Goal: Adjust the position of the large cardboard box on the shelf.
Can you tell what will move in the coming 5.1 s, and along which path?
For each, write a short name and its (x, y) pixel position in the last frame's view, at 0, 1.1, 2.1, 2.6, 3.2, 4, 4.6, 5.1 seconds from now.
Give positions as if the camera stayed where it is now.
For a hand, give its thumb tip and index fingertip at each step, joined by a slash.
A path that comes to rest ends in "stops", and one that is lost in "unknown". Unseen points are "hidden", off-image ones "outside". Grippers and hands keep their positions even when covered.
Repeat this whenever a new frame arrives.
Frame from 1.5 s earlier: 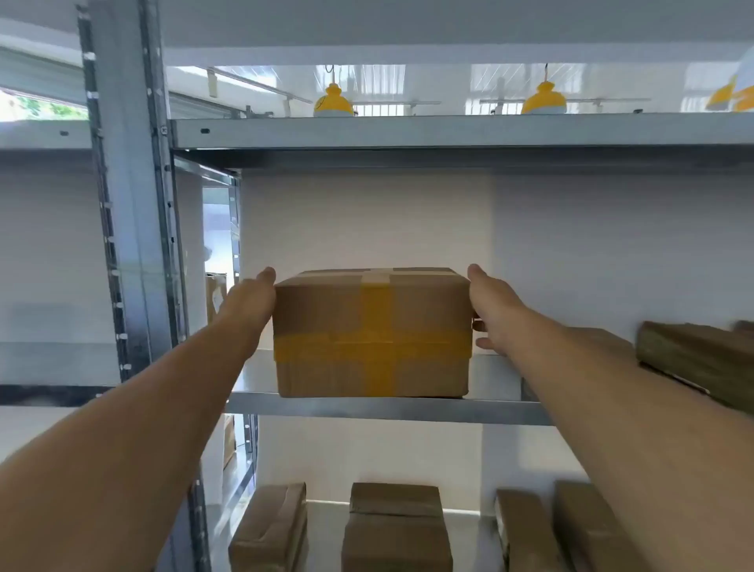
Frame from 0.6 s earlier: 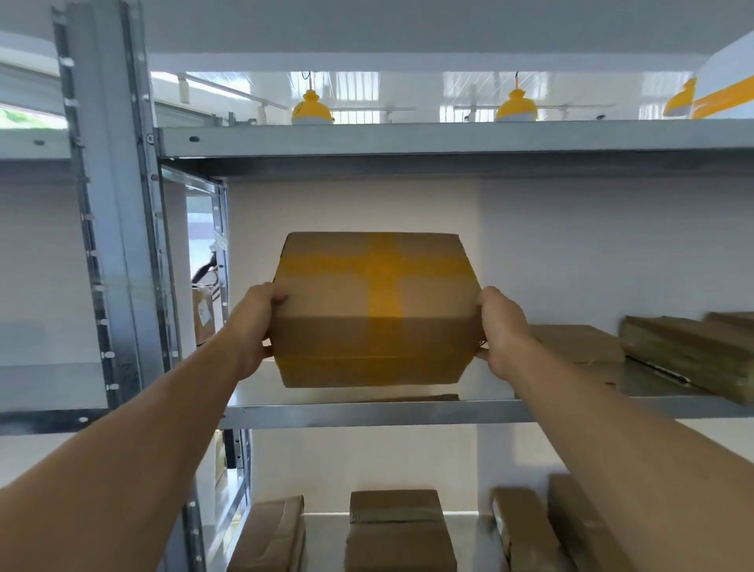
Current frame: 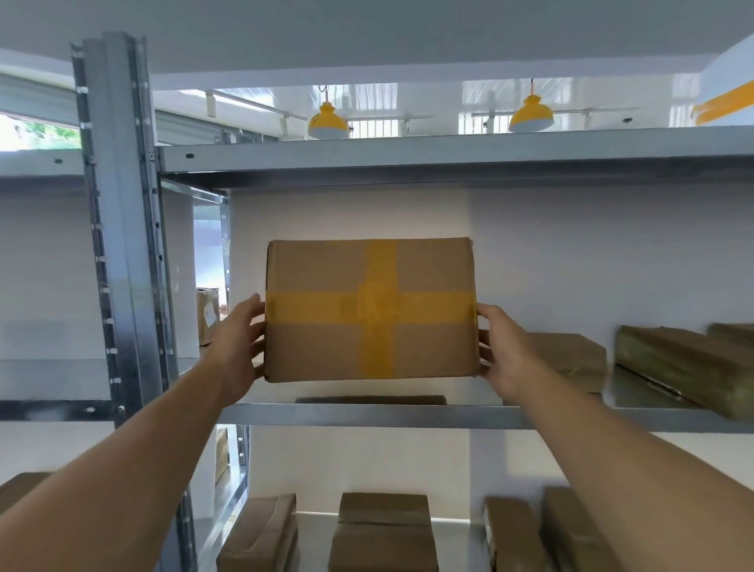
large cardboard box with yellow tape: (371, 309) (365, 306) (367, 318) (364, 303) (349, 297) (326, 334) stops
left hand: (256, 297)/(274, 305) (258, 305)/(274, 310) (261, 308)/(277, 313) (258, 303)/(269, 308) (239, 297)/(256, 306) (227, 315)/(257, 323) (226, 316)/(254, 329) (220, 311)/(224, 312)
right hand: (477, 306)/(465, 312) (470, 311)/(448, 318) (465, 310)/(452, 315) (468, 313)/(448, 313) (441, 307)/(421, 308) (416, 344)/(400, 335) (421, 343)/(400, 336) (415, 325)/(415, 333)

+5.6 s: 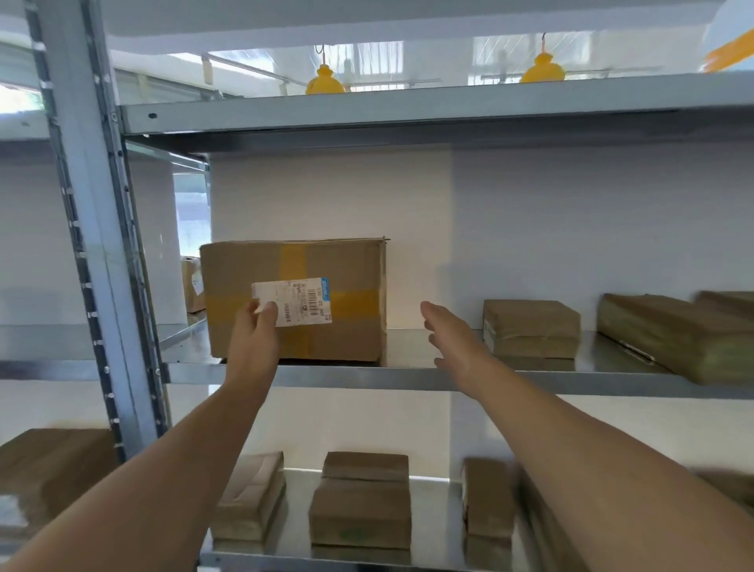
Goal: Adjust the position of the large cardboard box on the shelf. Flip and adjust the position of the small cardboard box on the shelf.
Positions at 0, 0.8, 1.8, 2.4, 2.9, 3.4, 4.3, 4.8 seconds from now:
small cardboard box with blue-white label: (531, 328) (531, 328) (527, 325) (514, 313) (504, 316) (500, 312) (504, 302) (506, 300)
left hand: (268, 302)/(264, 295) (520, 331)/(505, 309) (508, 295)/(497, 287) (480, 281)/(469, 289) (466, 274)/(461, 288) (458, 274)/(455, 289) (454, 280)/(455, 290) (457, 272)/(485, 285)
right hand: (425, 301)/(424, 303) (558, 342)/(557, 323) (558, 299)/(550, 299) (555, 296)/(541, 296) (553, 291)/(532, 301) (555, 290)/(528, 306) (551, 289)/(534, 295) (547, 289)/(521, 303)

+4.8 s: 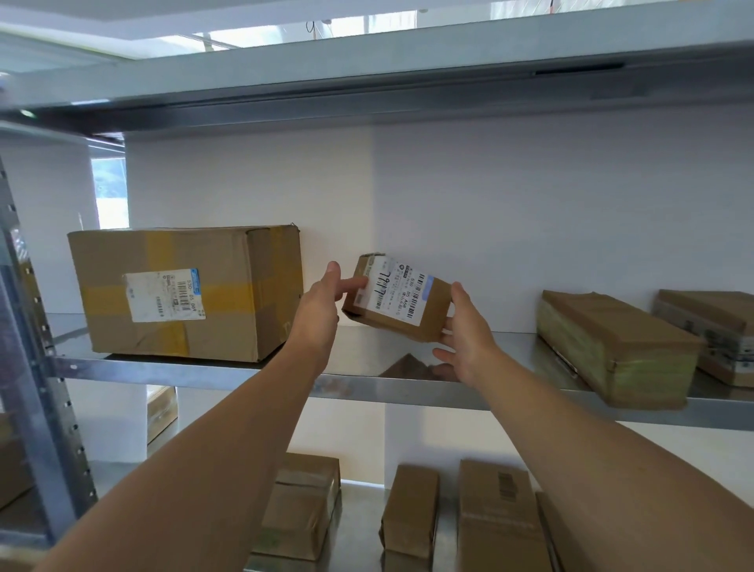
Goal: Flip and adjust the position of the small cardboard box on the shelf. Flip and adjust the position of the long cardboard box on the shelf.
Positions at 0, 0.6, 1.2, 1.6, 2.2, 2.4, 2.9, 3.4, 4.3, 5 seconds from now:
small cardboard box with blue-white label: (397, 297) (389, 307) (369, 327) stops
long narrow cardboard box: (619, 347) (619, 347) (619, 347) (619, 347) (619, 347) (619, 347) (619, 347) (619, 347) (603, 348) (543, 302)
left hand: (329, 265)/(370, 280) (316, 277)/(351, 295) (314, 291)/(327, 312) (313, 293)/(326, 313) (306, 289)/(313, 295) (303, 300)/(309, 301) (371, 327)/(389, 344) (467, 322)/(479, 336) (600, 308)/(610, 334) (537, 285)/(531, 304)
right hand: (454, 286)/(436, 300) (446, 283)/(432, 295) (433, 298)/(409, 319) (432, 296)/(409, 317) (434, 296)/(416, 317) (440, 304)/(423, 324) (493, 344)/(479, 367) (597, 322)/(569, 339) (707, 308)/(661, 337) (642, 288)/(590, 311)

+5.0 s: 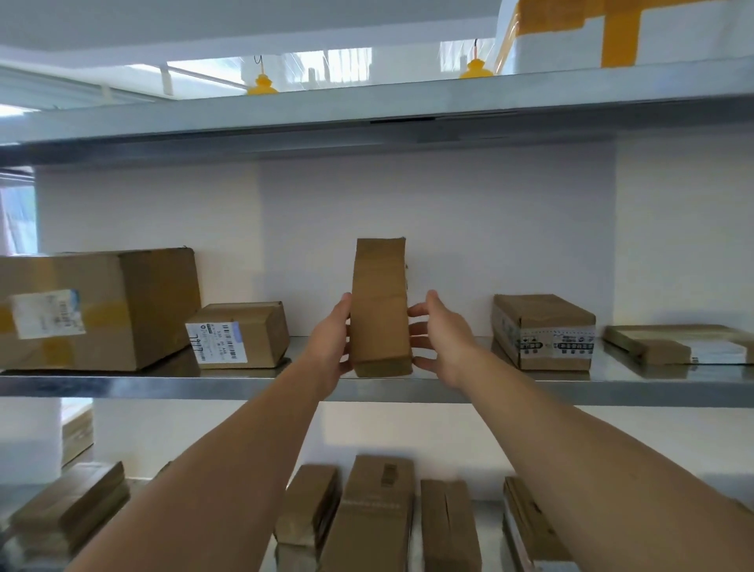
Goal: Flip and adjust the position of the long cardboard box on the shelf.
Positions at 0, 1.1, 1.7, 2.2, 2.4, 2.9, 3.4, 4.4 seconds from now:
long narrow cardboard box: (381, 308) (381, 296) (381, 314) (375, 316) (368, 316) (377, 314) (378, 303) (379, 326)
left hand: (347, 293)/(360, 310) (344, 299)/(359, 300) (345, 314)/(357, 294) (335, 298)/(347, 298) (333, 300)/(344, 302) (339, 322)/(348, 311) (340, 301)/(357, 288) (347, 296)/(359, 310)
right hand: (432, 293)/(403, 313) (412, 299)/(400, 307) (409, 305)/(394, 297) (400, 308)/(391, 292) (393, 306)/(388, 289) (401, 296)/(391, 287) (414, 302)/(394, 303) (414, 294)/(393, 309)

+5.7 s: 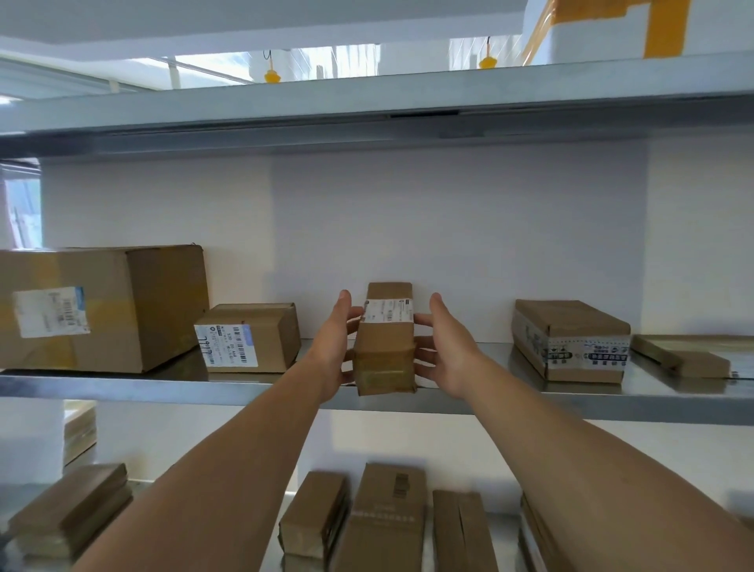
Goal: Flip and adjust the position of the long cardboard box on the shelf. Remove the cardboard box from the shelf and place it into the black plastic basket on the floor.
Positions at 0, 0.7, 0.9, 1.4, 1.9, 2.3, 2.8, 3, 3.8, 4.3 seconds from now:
long narrow cardboard box: (385, 337) (385, 305) stops
left hand: (345, 292)/(371, 309) (347, 290)/(362, 295) (347, 293)/(360, 299) (348, 293)/(354, 300) (343, 294)/(345, 294) (369, 331)/(370, 322) (452, 369)/(458, 365) (493, 359)/(489, 355) (543, 307)/(519, 322) (539, 290)/(542, 321)
right hand: (434, 294)/(405, 314) (421, 296)/(400, 303) (415, 299)/(396, 305) (421, 297)/(402, 303) (438, 304)/(433, 307) (444, 334)/(439, 339) (522, 354)/(495, 368) (579, 353)/(552, 367) (635, 305)/(603, 331) (625, 301)/(590, 326)

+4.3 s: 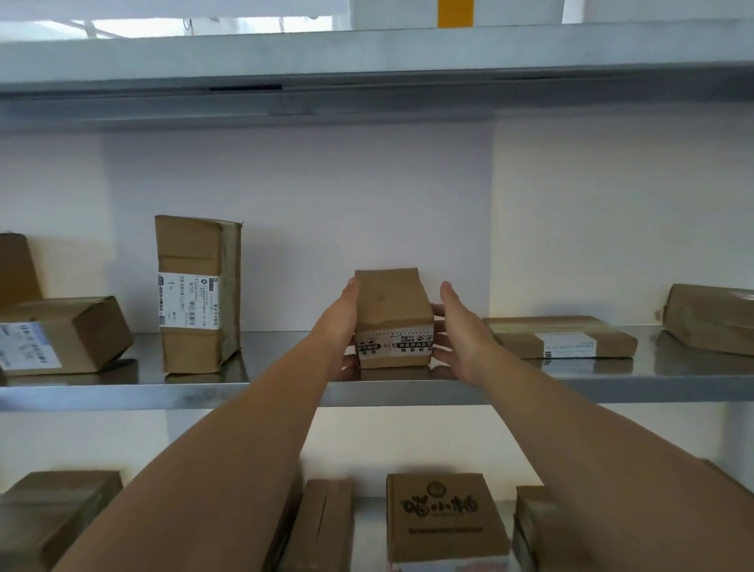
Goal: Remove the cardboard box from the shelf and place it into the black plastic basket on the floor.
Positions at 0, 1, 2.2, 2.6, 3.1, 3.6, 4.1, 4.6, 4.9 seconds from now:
cardboard box with black-printed tape: (392, 318) (382, 285) (377, 295) (373, 287) (362, 281) (370, 280) (355, 300) (130, 491) outside
left hand: (353, 277)/(371, 308) (323, 266)/(345, 281) (313, 272)/(340, 292) (311, 273)/(335, 291) (306, 273)/(331, 291) (305, 274)/(336, 290) (281, 300)/(319, 312) outside/(54, 525) outside
right hand: (443, 285)/(417, 312) (437, 269)/(411, 285) (437, 266)/(409, 288) (437, 263)/(404, 290) (425, 257)/(388, 280) (437, 263)/(404, 288) (424, 289)/(390, 307) (231, 449)/(184, 469) outside

